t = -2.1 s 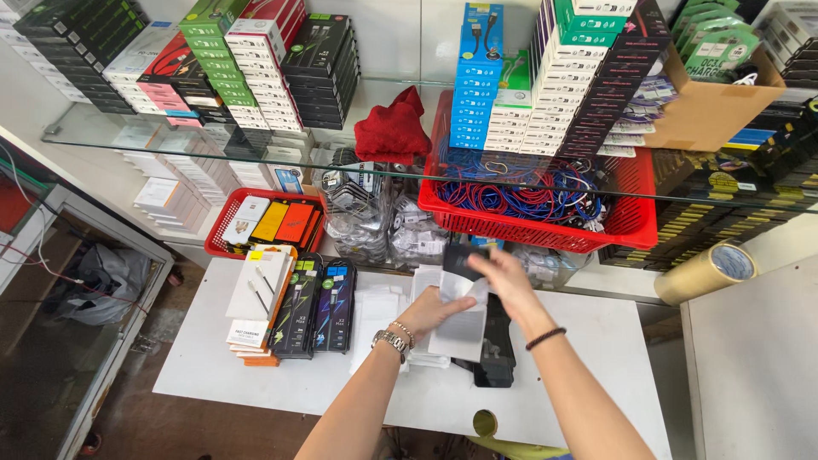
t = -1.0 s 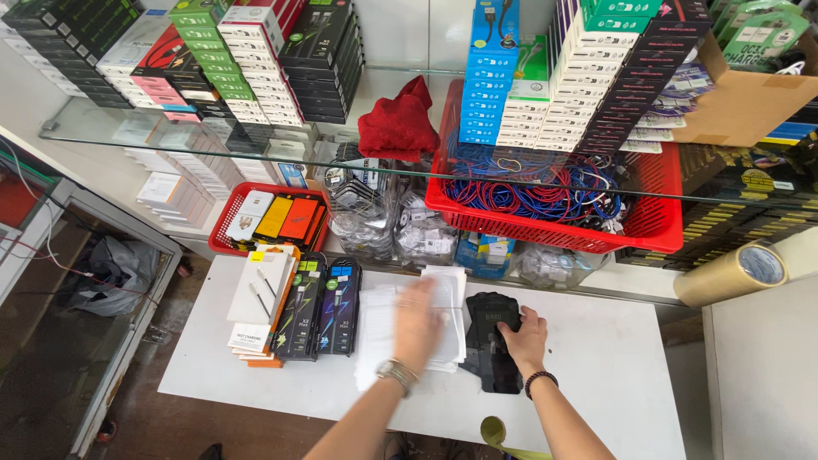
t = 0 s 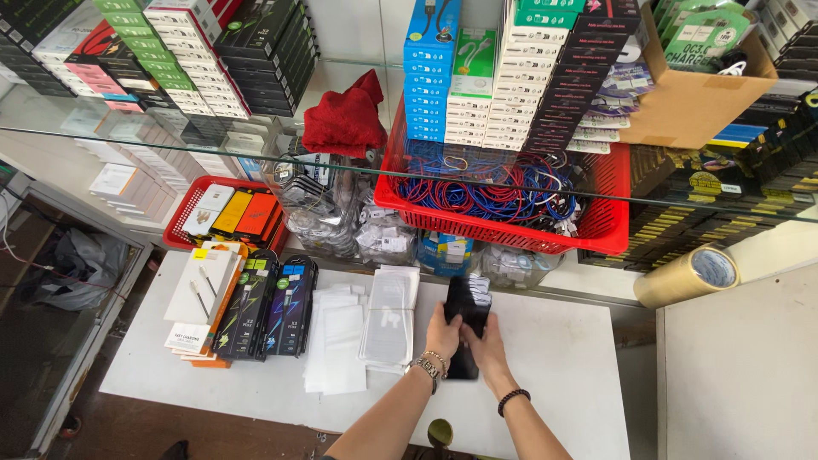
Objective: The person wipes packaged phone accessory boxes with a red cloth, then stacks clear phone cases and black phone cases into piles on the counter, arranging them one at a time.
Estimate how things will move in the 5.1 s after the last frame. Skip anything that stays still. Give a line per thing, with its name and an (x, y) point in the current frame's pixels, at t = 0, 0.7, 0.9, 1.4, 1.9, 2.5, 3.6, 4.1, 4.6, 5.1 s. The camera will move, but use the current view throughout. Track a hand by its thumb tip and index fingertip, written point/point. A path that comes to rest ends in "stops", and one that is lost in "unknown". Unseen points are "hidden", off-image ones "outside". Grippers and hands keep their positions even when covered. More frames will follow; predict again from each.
stack of black screen protectors: (465, 326) (453, 326) (451, 326) (441, 306) (426, 269) (391, 256) (363, 284) (378, 275) (435, 319) (453, 323)
rubber band: (455, 162) (455, 162) (455, 162) (455, 162) (455, 162) (455, 162) (405, 256) (390, 286) (419, 304) (441, 317)
left hand: (462, 313)/(452, 299) (476, 336)/(429, 294) (484, 336)/(426, 293) (468, 308)/(428, 286) (412, 234)/(400, 258) (391, 230)/(409, 233) (348, 287)/(397, 265) (378, 273)/(391, 268) (437, 324)/(405, 266) (378, 306)/(370, 293)
right hand: (460, 322)/(470, 313) (445, 340)/(462, 322) (432, 349)/(461, 314) (427, 346)/(472, 305) (454, 296)/(454, 246) (389, 263)/(397, 245) (414, 236)/(409, 245) (396, 293)/(401, 294) (432, 290)/(439, 293) (431, 316)/(480, 295)

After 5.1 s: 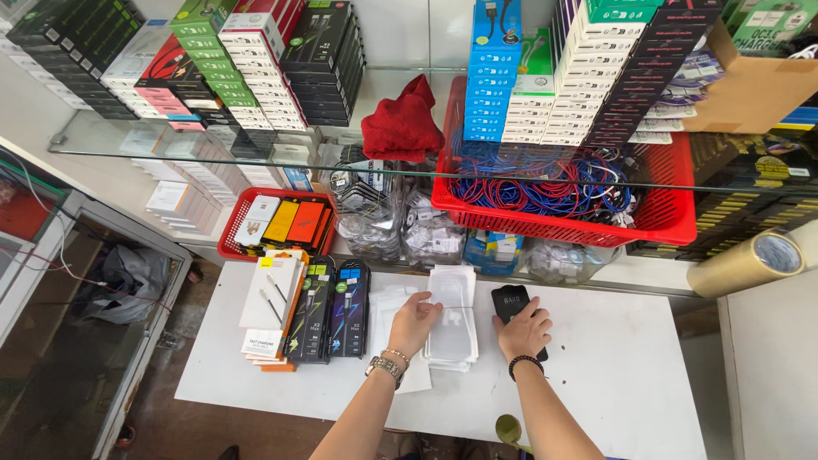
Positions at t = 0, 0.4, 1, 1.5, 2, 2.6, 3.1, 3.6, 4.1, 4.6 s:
bundle of sleeved screen protectors: (451, 313) (439, 315) (386, 313) (350, 357) (355, 332) (409, 307) (428, 355) stops
rubber band: (452, 308) (449, 308) (429, 287) (408, 269) (475, 253) (507, 158) stops
black screen protector: hidden hidden hidden hidden hidden hidden (426, 301) (462, 262) (524, 280) (516, 317)
white paper sleeve: hidden hidden hidden hidden hidden hidden (422, 302) (449, 311) (426, 333) (388, 321)
left hand: (443, 306)/(431, 294) (437, 308)/(431, 295) (432, 297)/(442, 280) (412, 318)/(411, 266) (399, 300)/(400, 288) (432, 293)/(417, 277) (415, 263)/(422, 258) (455, 290)/(459, 294) (428, 299)/(425, 300) (377, 302)/(367, 294)
right hand: (491, 313)/(541, 291) (450, 309)/(465, 298) (432, 295)/(438, 283) (417, 261)/(417, 265) (470, 252)/(474, 250) (503, 191)/(518, 179) (448, 324)/(443, 325) (480, 263)/(473, 260) (532, 268)/(555, 237) (516, 302)/(517, 276)

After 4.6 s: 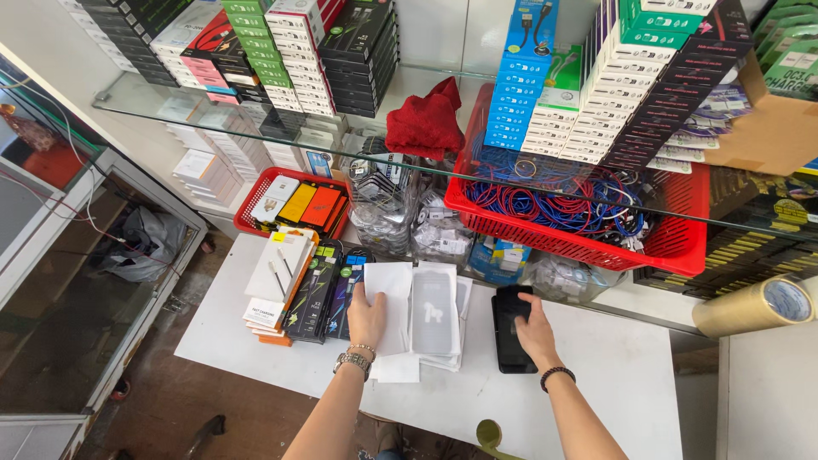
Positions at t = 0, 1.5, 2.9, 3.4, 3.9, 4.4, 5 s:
stack of black screen protectors: (514, 340) (532, 345) (533, 353) stops
black screen protector: (514, 325) (488, 346) (488, 346) (488, 346) hidden hidden hidden
black screen protector: (433, 312) (433, 312) (441, 311) (487, 268) (480, 330) (469, 338) (469, 338)
white paper sleeve: (433, 310) (433, 310) (448, 308) (440, 328) (386, 323) (379, 322) (379, 322)
black screen protector: hidden hidden hidden hidden (437, 317) (447, 315) (458, 301)
white paper sleeve: hidden hidden hidden hidden (437, 316) (446, 314) (457, 303)
left hand: (380, 292)/(372, 284) (377, 327)/(380, 291) (459, 289)/(463, 292) (451, 303)/(453, 305) (391, 302)/(386, 289) (415, 302)/(407, 277) (462, 289)/(470, 284)
right hand: (516, 313)/(521, 288) (517, 345)/(549, 320) (485, 290)/(486, 280) (509, 261)/(512, 252) (494, 330)/(501, 306) (451, 319)/(476, 307) (487, 292)/(490, 284)

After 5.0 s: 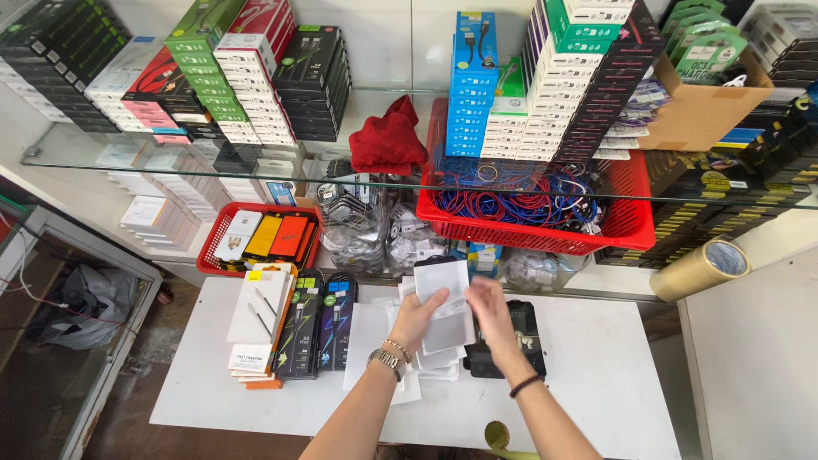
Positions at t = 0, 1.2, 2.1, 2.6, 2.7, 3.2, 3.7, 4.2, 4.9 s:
black screen protector: (444, 304) (481, 331) (486, 348) (486, 348) (486, 348) hidden hidden hidden hidden
white paper sleeve: (444, 307) (377, 336) (379, 329) (379, 329) (379, 329) hidden hidden hidden hidden
black screen protector: hidden (430, 322) (447, 315) (482, 276) (474, 269) (479, 334) stops
white paper sleeve: hidden (430, 321) (448, 316) (439, 334) (438, 336) (383, 335) stops
black screen protector: hidden hidden hidden hidden hidden (426, 327) (432, 322) (452, 316) (490, 262)
white paper sleeve: hidden hidden hidden hidden hidden (426, 326) (432, 321) (452, 316) (432, 328)
left hand: (447, 292)/(452, 286) (389, 348)/(387, 325) (460, 306)/(456, 308) (449, 321)/(447, 325) (445, 320)/(443, 323) (373, 339)/(367, 302) (397, 312)/(383, 287) (458, 304)/(458, 304) (440, 312)/(434, 313)
right hand: (470, 292)/(471, 283) (463, 325)/(474, 313) (471, 285)/(472, 282) (502, 254)/(500, 251) (487, 285)/(484, 266) (483, 333)/(481, 307) (445, 331)/(460, 331) (491, 274)/(486, 271) (518, 243)/(509, 236)

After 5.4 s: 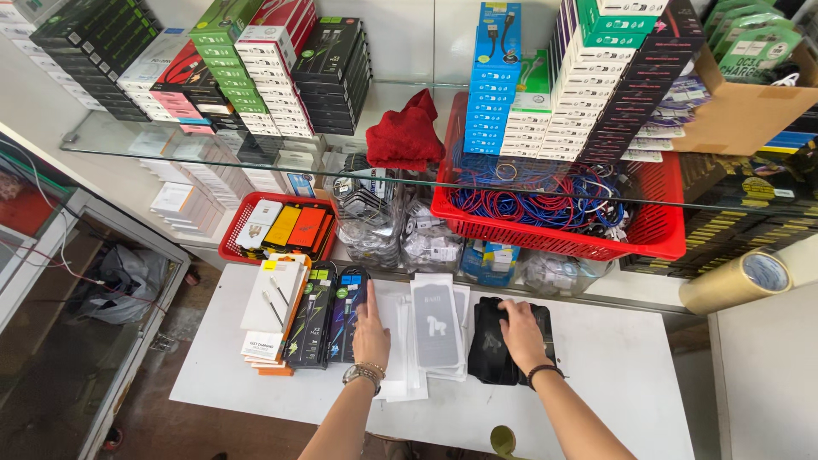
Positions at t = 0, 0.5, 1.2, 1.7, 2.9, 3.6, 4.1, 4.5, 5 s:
black screen protector: (436, 326) (435, 325) (458, 326) (454, 339) (490, 336) (495, 347) (495, 347) (495, 347) hidden
white paper sleeve: (436, 325) (435, 324) (458, 333) (452, 352) (379, 337) (338, 393) (338, 393) (338, 393) hidden
black screen protector: hidden hidden hidden hidden (435, 325) (432, 303) (435, 316) (443, 315) (509, 342)
white paper sleeve: hidden hidden hidden hidden (435, 324) (431, 304) (434, 317) (442, 318) (377, 334)
left hand: (383, 332)/(368, 279) (409, 324)/(401, 306) (469, 320)/(469, 317) (467, 336)/(464, 335) (404, 317)/(395, 291) (425, 299)/(422, 290) (430, 304)/(426, 308) (436, 307)/(435, 308) (375, 327)/(363, 294)
right hand: (495, 319)/(496, 298) (443, 336)/(469, 325) (488, 283)/(487, 283) (483, 312)/(480, 305) (488, 339)/(486, 321) (466, 260)/(461, 256) (474, 278)/(469, 280) (476, 278)/(474, 280) (500, 295)/(499, 287)

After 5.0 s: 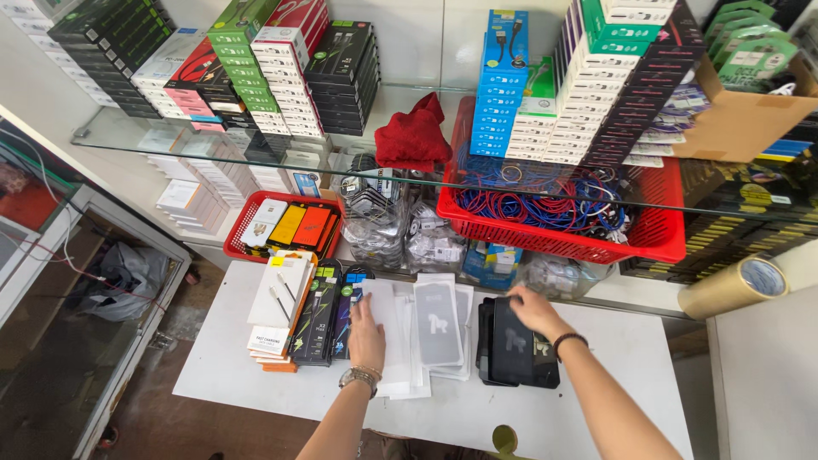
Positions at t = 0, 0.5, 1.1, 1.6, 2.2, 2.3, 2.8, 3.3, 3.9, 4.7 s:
black screen protector: (513, 341) (494, 334) (499, 342) (499, 342) (499, 342) (499, 342) hidden hidden hidden hidden
black screen protector: (438, 325) (437, 323) (437, 304) (447, 314) (491, 259) (504, 258) (496, 337) (497, 336) (495, 347) (495, 347)
white paper sleeve: (438, 323) (437, 322) (437, 303) (447, 315) (440, 324) (411, 322) (393, 320) (396, 370) stops
black screen protector: hidden hidden hidden hidden hidden (439, 326) (439, 326) (432, 322) (439, 296) (499, 239)
white paper sleeve: hidden hidden hidden hidden hidden (439, 325) (439, 325) (431, 321) (439, 296) (419, 321)
left hand: (380, 325)/(369, 292) (435, 323)/(411, 311) (433, 279)/(437, 277) (457, 299)/(458, 301) (447, 306)/(442, 310) (419, 300)/(411, 298) (402, 313)/(389, 287) (427, 310)/(409, 309) (438, 277)/(443, 282) (428, 299)/(419, 303)
right hand: (504, 296)/(503, 287) (478, 361)/(482, 324) (447, 336)/(442, 323) (481, 274)/(475, 276) (514, 233)/(509, 237) (534, 228)/(528, 232) (491, 299)/(490, 281) (480, 337)/(484, 325) (449, 311)/(452, 297) (539, 211)/(532, 210)

